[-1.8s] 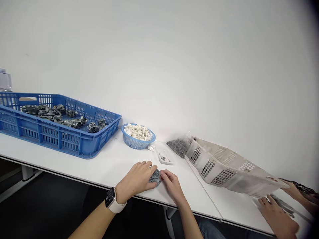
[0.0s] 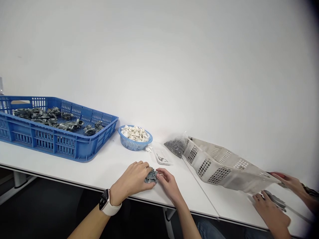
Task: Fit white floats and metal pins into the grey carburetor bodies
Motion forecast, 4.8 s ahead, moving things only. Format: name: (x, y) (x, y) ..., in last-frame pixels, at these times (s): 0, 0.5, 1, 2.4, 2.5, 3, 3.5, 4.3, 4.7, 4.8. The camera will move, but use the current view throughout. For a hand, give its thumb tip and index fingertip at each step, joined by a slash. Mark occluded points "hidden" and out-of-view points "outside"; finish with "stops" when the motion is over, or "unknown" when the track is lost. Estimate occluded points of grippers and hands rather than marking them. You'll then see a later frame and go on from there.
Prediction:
right hand: (158, 174)/(156, 171) (158, 174)/(155, 170) (158, 174)/(155, 171) (156, 174)/(157, 178) (156, 174)/(157, 179) (156, 174)/(156, 179) (156, 176)/(157, 179) (157, 178)/(157, 179) (159, 177)/(157, 173) (158, 169)/(156, 166)

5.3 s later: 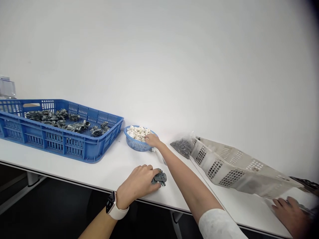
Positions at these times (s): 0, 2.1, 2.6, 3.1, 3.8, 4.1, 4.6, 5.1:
white plastic float: hidden (174, 190) (158, 171) stops
left hand: (158, 184)/(160, 175) (178, 186)/(175, 170) (164, 174)/(160, 168) (164, 175)/(161, 171) (163, 178)/(163, 169) (162, 177)/(162, 171) (161, 176)/(159, 174) (161, 176)/(158, 175)

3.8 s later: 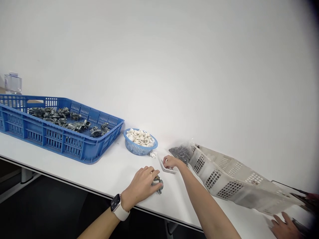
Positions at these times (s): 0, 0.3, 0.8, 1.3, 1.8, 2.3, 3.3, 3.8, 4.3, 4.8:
small metal pin: hidden hidden (169, 160) (169, 160) (158, 174) (160, 177) (159, 179) hidden hidden hidden
left hand: (160, 184)/(160, 175) (158, 184)/(159, 177) (158, 182)/(156, 179) (157, 182)/(154, 180) (158, 182)/(155, 179) (159, 183)/(156, 179) (159, 182)/(154, 179) stops
right hand: (164, 165)/(164, 166) (166, 164)/(165, 165) (173, 161)/(169, 162) (173, 161)/(170, 162) (159, 173)/(158, 172) (160, 175)/(161, 174) (161, 184)/(161, 174) (161, 183)/(162, 175) stops

